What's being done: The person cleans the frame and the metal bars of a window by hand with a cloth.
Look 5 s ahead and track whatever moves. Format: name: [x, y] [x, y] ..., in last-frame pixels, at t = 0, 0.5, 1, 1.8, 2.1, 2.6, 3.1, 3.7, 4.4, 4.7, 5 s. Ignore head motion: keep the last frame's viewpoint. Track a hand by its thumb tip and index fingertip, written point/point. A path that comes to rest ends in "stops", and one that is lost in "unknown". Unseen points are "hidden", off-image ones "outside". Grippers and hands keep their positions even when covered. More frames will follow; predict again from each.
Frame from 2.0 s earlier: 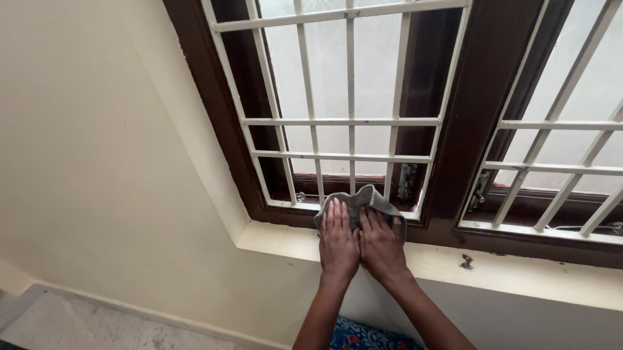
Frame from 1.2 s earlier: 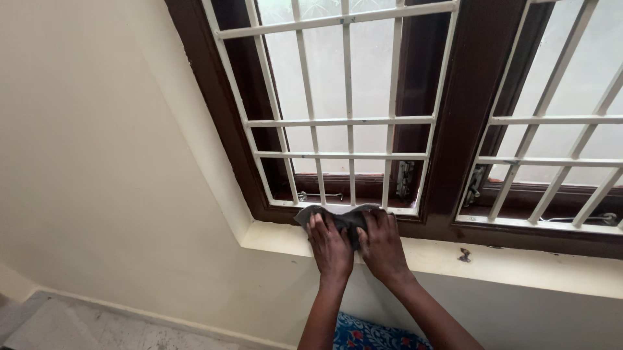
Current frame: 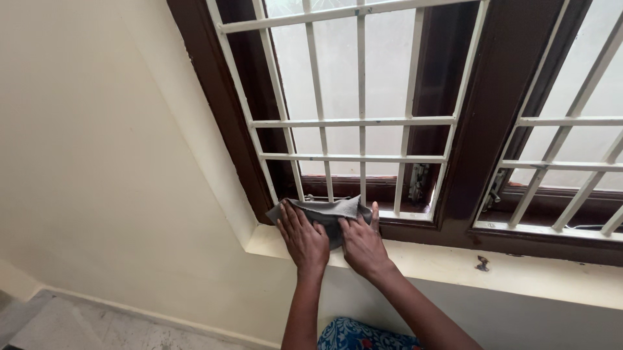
grey cleaning cloth: [324, 218] [326, 217] [361, 229] [385, 217] [388, 223] [392, 221] [483, 236] [510, 228] [529, 233] [542, 233] [528, 235]
left hand: [316, 220]/[290, 203] [315, 220]/[292, 199] [363, 234]/[335, 214] [377, 230]/[363, 209] [380, 234]/[367, 213] [393, 242]/[383, 220] [471, 256]/[478, 231] [499, 253]/[495, 221] [522, 269]/[526, 236] [547, 251]/[543, 223] [551, 258]/[538, 229]
right hand: [347, 237]/[343, 218] [341, 234]/[343, 217] [371, 250]/[372, 223] [386, 227]/[403, 212] [389, 239]/[410, 218] [394, 242]/[406, 217] [473, 256]/[501, 236] [508, 243]/[516, 226] [532, 252]/[557, 222] [554, 237]/[572, 215] [563, 253]/[564, 231]

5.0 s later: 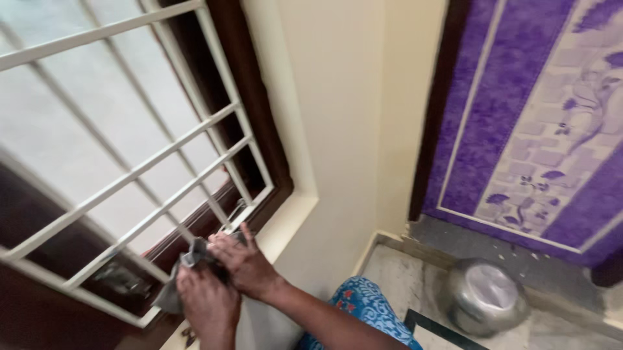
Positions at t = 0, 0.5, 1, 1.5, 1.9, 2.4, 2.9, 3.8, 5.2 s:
grey cleaning cloth: [198, 267] [206, 262] [255, 225] [254, 221] [259, 225] [276, 211] [283, 193] [270, 135] [120, 207]
left hand: [223, 268]/[202, 255] [232, 273]/[200, 254] [155, 323]/[126, 320] [164, 322]/[92, 346] [160, 322]/[92, 341] [156, 323]/[88, 343] [155, 322]/[86, 343] [158, 319]/[87, 344] [162, 322]/[95, 346]
right hand: [226, 258]/[214, 242] [234, 247]/[236, 246] [250, 227]/[245, 210] [240, 227]/[239, 208] [258, 226]/[259, 204] [275, 216]/[270, 193] [269, 193]/[274, 180] [244, 149]/[249, 135] [117, 236]/[78, 202]

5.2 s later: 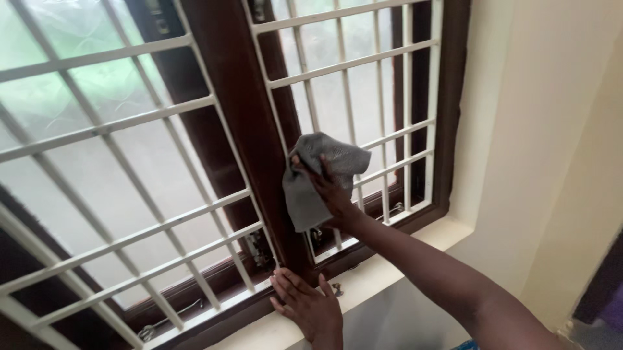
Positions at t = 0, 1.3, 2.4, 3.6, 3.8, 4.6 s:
grey cleaning cloth: [321, 177] [292, 182] [311, 311] [363, 287] [301, 311] [426, 248]
left hand: [321, 275]/[281, 269] [303, 282]/[277, 270] [245, 304]/[204, 310] [245, 300]/[209, 298] stops
right hand: [310, 198]/[303, 164] [258, 197]/[285, 162] [295, 349]/[299, 341] [328, 302]/[335, 272] [271, 345]/[271, 317] [415, 237]/[418, 231]

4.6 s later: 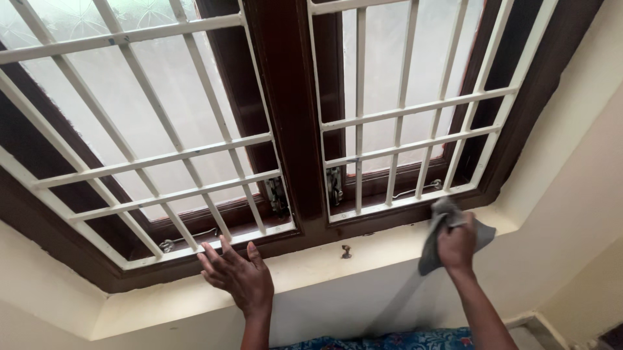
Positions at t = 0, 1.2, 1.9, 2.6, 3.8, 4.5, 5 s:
grey cleaning cloth: [452, 235] [345, 241] [455, 210] [343, 246] [280, 247] [279, 251] [238, 273]
left hand: [250, 246]/[220, 238] [305, 238]/[291, 221] [327, 225]/[287, 215] [271, 278]/[266, 263] [278, 224]/[239, 218] [281, 234]/[265, 241] [247, 249]/[215, 263]
right hand: [443, 221]/[448, 215] [314, 260]/[330, 234] [430, 195]/[453, 183] [317, 262]/[334, 246] [329, 195]/[335, 176] [323, 216]/[333, 216] [325, 220]/[335, 221]

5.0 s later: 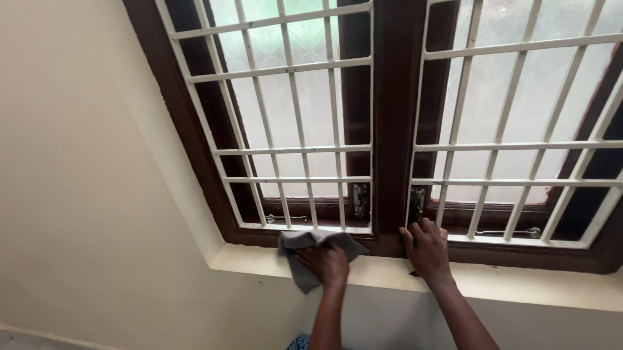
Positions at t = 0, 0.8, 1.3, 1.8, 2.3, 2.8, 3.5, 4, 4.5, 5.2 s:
grey cleaning cloth: [316, 255] [292, 242] [379, 223] [407, 73] [388, 63] [398, 146] [404, 89] [403, 70] [400, 44] [383, 206]
left hand: [329, 237]/[301, 241] [302, 225]/[293, 233] [400, 228]/[380, 209] [431, 82]/[417, 59] [419, 53]/[389, 43] [429, 161]/[415, 141] [438, 78]/[423, 39] unknown
right hand: [402, 230]/[412, 234] [402, 231]/[417, 229] [408, 238]/[409, 228] [412, 234]/[410, 228] [412, 235]/[412, 229] [415, 239]/[414, 229] [472, 149]/[483, 143] [471, 151]/[481, 150] [470, 143]/[479, 150] [468, 151]/[478, 151]

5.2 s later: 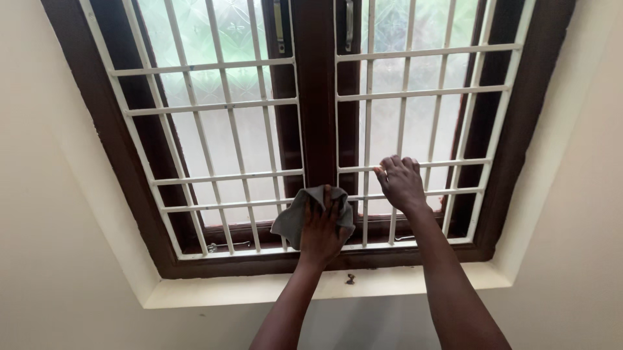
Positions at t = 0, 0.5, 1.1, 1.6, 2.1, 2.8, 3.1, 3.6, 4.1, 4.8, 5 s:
grey cleaning cloth: [314, 218] [326, 218] [322, 124] [317, 131] [326, 161] [320, 135] [323, 137] [326, 176] [330, 212] [338, 195] [330, 195]
left hand: [346, 225]/[338, 195] [332, 202]/[350, 178] [353, 116]/[318, 104] [347, 135]/[304, 123] [351, 155]/[301, 146] [341, 128]/[298, 124] [350, 140]/[300, 124] [351, 171]/[298, 158] [351, 206]/[303, 191] [353, 179]/[312, 182] [350, 183]/[299, 184]

